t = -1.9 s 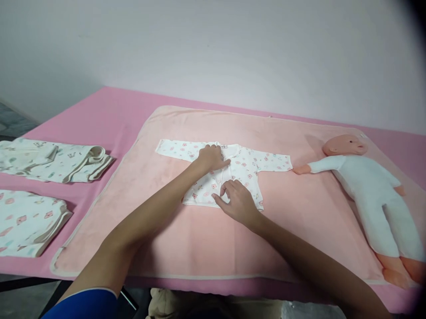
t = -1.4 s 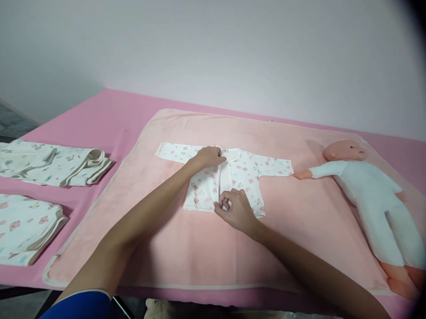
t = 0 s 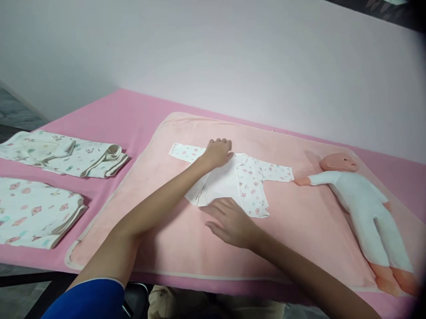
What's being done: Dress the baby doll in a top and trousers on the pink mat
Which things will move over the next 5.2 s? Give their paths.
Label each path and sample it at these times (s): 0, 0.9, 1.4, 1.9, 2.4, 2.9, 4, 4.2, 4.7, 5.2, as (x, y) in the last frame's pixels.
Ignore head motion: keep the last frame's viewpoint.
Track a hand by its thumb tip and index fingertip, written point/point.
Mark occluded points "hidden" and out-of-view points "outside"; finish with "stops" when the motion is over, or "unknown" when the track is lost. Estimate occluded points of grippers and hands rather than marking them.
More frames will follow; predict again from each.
white patterned baby top: (228, 182) (233, 181) (233, 183) (232, 185) (231, 183) (233, 187) (244, 189) (248, 189) (244, 189) (244, 189)
left hand: (231, 153)/(227, 151) (238, 163)/(233, 164) (241, 164)/(233, 164) (243, 167)/(233, 164) (240, 164)/(232, 164) (240, 167)/(233, 164) (270, 164)/(265, 167) (262, 172)/(261, 165) (252, 163)/(251, 160) (254, 166)/(251, 159)
right hand: (209, 222)/(203, 211) (237, 203)/(240, 205) (232, 210)/(240, 211) (253, 190)/(249, 182) (250, 212)/(252, 189) (252, 218)/(253, 213) (292, 202)/(297, 206) (291, 203)/(292, 196) (271, 221)/(260, 205) (271, 221)/(260, 206)

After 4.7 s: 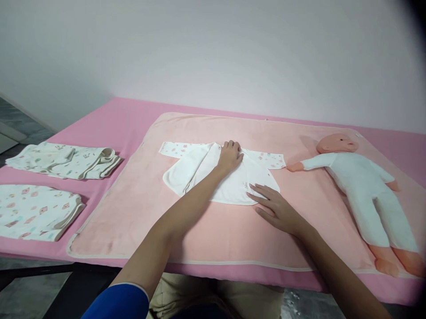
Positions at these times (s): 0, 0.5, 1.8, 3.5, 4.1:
baby doll with white body: (360, 182) (360, 182) (360, 182) (361, 179) (312, 167)
left hand: (241, 153)/(239, 151) (243, 157)/(240, 150) (244, 157)/(237, 148) (310, 170)/(302, 164) (260, 146)/(254, 145)
right hand: (258, 208)/(247, 194) (258, 208)/(247, 195) (251, 182)/(248, 170) unknown

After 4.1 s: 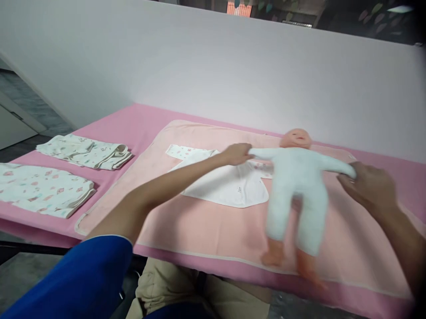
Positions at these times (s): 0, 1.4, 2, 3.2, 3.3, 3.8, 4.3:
white patterned baby top: (222, 180) (198, 182) (207, 177) (201, 174) (201, 173) (195, 175) (198, 162)
baby doll with white body: (298, 177) (215, 169) (216, 166) (222, 169) (221, 169) (212, 167) (215, 167)
left hand: (254, 156)/(250, 155) (204, 169)/(200, 168) (206, 159)/(204, 156) (200, 145)/(200, 148) (200, 144)/(200, 147) (206, 148)/(204, 150) (253, 166)/(253, 163)
right hand: (342, 174)/(348, 173) (203, 156)/(206, 150) (216, 148)/(222, 149) (242, 169)/(240, 154) (241, 167)/(242, 154) (237, 161)/(239, 159) (236, 177)/(235, 179)

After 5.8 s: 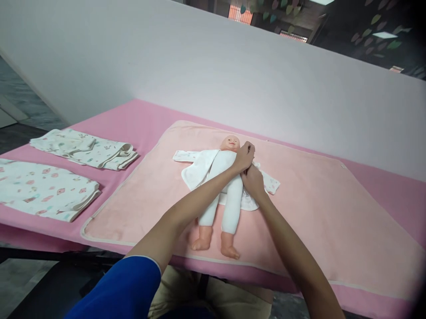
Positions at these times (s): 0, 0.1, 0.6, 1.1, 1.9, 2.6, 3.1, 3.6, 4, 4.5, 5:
white patterned baby top: (209, 168) (209, 167) (209, 169) (227, 173) (233, 167) (234, 170) (235, 169) (236, 170) (237, 165) (232, 173) (233, 175)
baby doll with white body: (225, 173) (225, 173) (234, 174) stops
left hand: (254, 147)/(255, 151) (250, 147)/(250, 151) (194, 169)/(188, 174) (198, 190)/(197, 183) (208, 154)/(212, 144) (184, 151)/(188, 143) (211, 187)/(207, 178) (206, 186)/(207, 182) (233, 186)/(230, 178) (187, 157)/(182, 164) (226, 149)/(225, 148)
right hand: (244, 168)/(246, 169) (244, 170)/(246, 172) (260, 194)/(269, 199) (251, 208)/(252, 203) (268, 171)/(267, 165) (285, 180)/(283, 171) (255, 201)/(256, 193) (261, 200)/(262, 196) (238, 189)/(244, 187) (284, 194)/(285, 198) (253, 161)/(253, 153)

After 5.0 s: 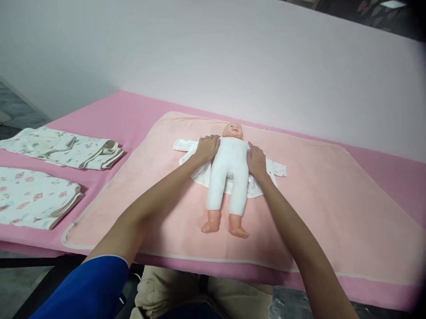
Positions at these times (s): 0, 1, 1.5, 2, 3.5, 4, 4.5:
white baby trousers with pink prints: (33, 197) (33, 197) outside outside (269, 148) (279, 158) (273, 160)
left hand: (220, 140)/(219, 139) (186, 198)/(194, 193) (81, 202)/(51, 203) outside (306, 82)/(266, 104) (284, 98)/(260, 128) (293, 133)/(266, 137)
right hand: (250, 151)/(250, 143) (257, 237)/(258, 214) (256, 302)/(253, 284) (259, 300)/(227, 261) (283, 167)/(297, 160) (338, 150)/(323, 145) unknown

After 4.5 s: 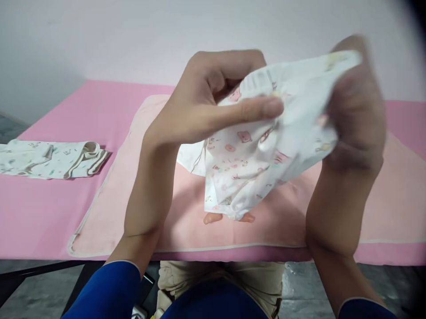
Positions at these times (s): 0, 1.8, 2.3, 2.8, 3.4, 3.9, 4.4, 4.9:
white baby trousers with pink prints: (270, 142) (272, 132) (270, 135) (269, 133) (260, 311) (218, 285) (212, 258) (232, 229)
left hand: (302, 86)/(258, 105) (258, 129)/(251, 128) (263, 116)/(256, 118) (267, 100)/(265, 111) (240, 243)/(237, 216) (206, 223)/(207, 214) (202, 209)/(203, 212) (221, 205)/(217, 188)

